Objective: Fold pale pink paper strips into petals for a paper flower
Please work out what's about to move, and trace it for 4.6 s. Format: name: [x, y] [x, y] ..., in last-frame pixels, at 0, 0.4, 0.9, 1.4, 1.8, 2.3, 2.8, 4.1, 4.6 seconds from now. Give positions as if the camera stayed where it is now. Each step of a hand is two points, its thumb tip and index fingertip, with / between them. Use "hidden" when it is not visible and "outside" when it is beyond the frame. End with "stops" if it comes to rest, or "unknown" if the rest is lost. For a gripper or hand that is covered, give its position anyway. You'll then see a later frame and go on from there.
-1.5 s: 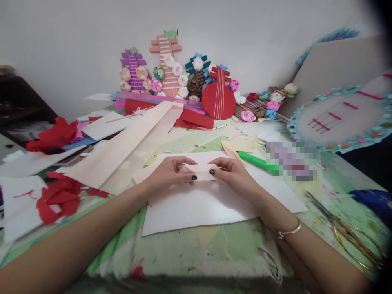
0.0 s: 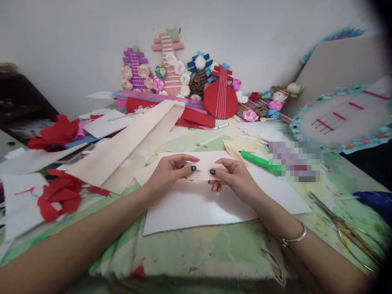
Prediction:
left hand: [196, 167]/[199, 162] [198, 172]/[200, 168] [199, 174]/[199, 167] [200, 175]/[200, 168] [200, 174]/[200, 168] [199, 171]/[195, 172] [195, 168]/[198, 165] [198, 167]/[197, 167] [199, 171]/[195, 176]
right hand: [211, 172]/[211, 172] [210, 172]/[211, 172] [214, 166]/[211, 172] [210, 176]/[206, 168] [211, 175]/[206, 169] [210, 172]/[210, 171] [221, 172]/[217, 165] [217, 165]/[218, 153] [217, 165]/[219, 154]

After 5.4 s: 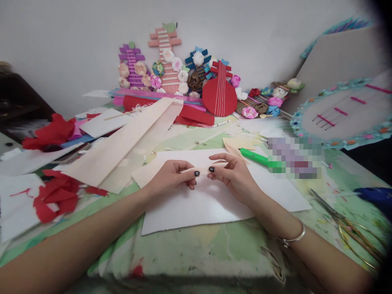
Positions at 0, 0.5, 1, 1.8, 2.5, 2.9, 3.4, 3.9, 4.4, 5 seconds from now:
pale pink folded paper petal: [204, 170] [204, 169] [204, 168] [206, 169] [207, 168] [208, 167] [208, 163] [210, 174] [217, 158] [222, 159]
pale pink paper square: [144, 172] [144, 172] [144, 172] [144, 172] [144, 172] [144, 172] [144, 172] [144, 172] [144, 172] [155, 181]
left hand: [202, 172]/[197, 179] [200, 169]/[199, 178] [198, 168]/[197, 177] [204, 174]/[202, 178] [201, 172]/[201, 177] [199, 169]/[198, 175] [197, 165]/[187, 175] [204, 183]/[198, 152] [178, 158]/[180, 152] [156, 170]/[156, 157]
right hand: [211, 168]/[211, 158] [211, 169]/[212, 164] [213, 167]/[214, 162] [205, 173]/[205, 165] [218, 159]/[217, 156] [225, 155]/[223, 151] [225, 155]/[226, 150] [218, 161]/[218, 158] [234, 157]/[234, 149] [241, 160]/[232, 153]

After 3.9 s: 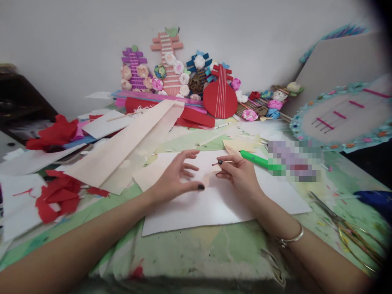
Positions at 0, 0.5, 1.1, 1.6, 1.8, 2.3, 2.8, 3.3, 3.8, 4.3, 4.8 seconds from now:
pale pink folded paper petal: [211, 176] [217, 159] [222, 161] [214, 166] [212, 166] [226, 157] stops
pale pink paper square: [145, 174] [145, 174] [156, 183] [159, 175] [160, 174] [162, 166] [183, 179] [203, 173] [204, 175] [203, 182] [206, 191]
thin pale pink paper sheet: hidden hidden hidden [152, 187] [153, 186] [162, 172] stops
left hand: [205, 184]/[199, 154] [178, 159]/[180, 154] [157, 171]/[157, 158] [167, 156]/[167, 158] [164, 151]/[167, 152] [160, 144]/[165, 143] [185, 168]/[191, 167] [186, 174]/[199, 172] [188, 180]/[200, 183] [193, 188]/[202, 191] [199, 201]/[204, 205]
right hand: [218, 163]/[218, 159] [234, 159]/[234, 151] [241, 162]/[233, 155] [232, 167]/[223, 159] [230, 165]/[224, 162] [236, 157]/[236, 157] [204, 186]/[203, 154] [221, 171]/[209, 167] [220, 179]/[208, 179] [218, 192]/[211, 198] [222, 198]/[211, 204]

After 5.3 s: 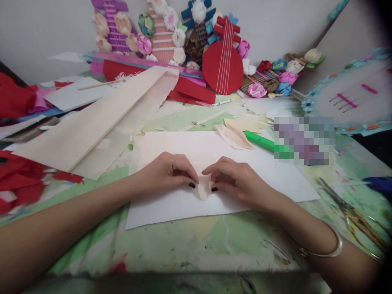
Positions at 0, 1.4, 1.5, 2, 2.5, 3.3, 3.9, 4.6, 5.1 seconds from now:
left hand: [193, 180]/[197, 186] [197, 179]/[199, 178] [196, 179]/[199, 179] [195, 179]/[199, 180] [195, 179]/[198, 182] [198, 189]/[199, 184] [198, 179]/[197, 183] [197, 178]/[200, 180] [189, 213]/[204, 199]
right hand: [215, 183]/[204, 176] [209, 181]/[204, 181] [209, 181]/[204, 181] [208, 181]/[205, 181] [210, 180]/[200, 186] [210, 180]/[201, 184] [210, 180]/[205, 177] [210, 180]/[200, 184] [210, 179]/[200, 184]

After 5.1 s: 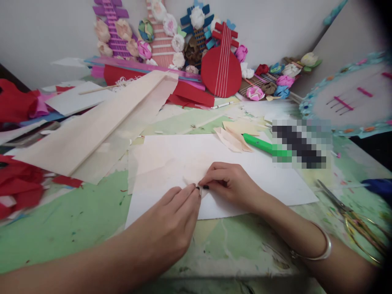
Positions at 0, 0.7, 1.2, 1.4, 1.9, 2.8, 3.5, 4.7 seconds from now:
left hand: [188, 216]/[203, 202] [221, 236]/[207, 193] [221, 234]/[208, 198] [221, 235]/[207, 201] [219, 234]/[206, 204] [213, 239]/[206, 204] stops
right hand: [209, 182]/[199, 187] [208, 182]/[202, 175] [207, 182]/[203, 174] [207, 182]/[204, 174] [213, 186]/[206, 175] [209, 191]/[196, 190] [210, 185]/[193, 186] [217, 175]/[205, 169]

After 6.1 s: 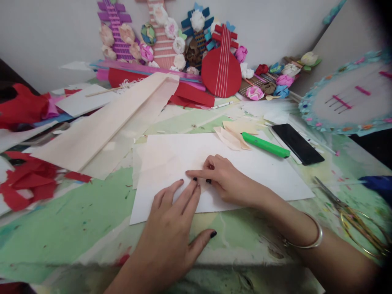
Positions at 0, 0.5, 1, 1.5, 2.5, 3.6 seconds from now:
right hand: [214, 181]/[188, 174] [219, 174]/[203, 170] [210, 179]/[204, 176] [212, 177]/[204, 176] [214, 179]/[209, 181] [213, 179]/[210, 181]

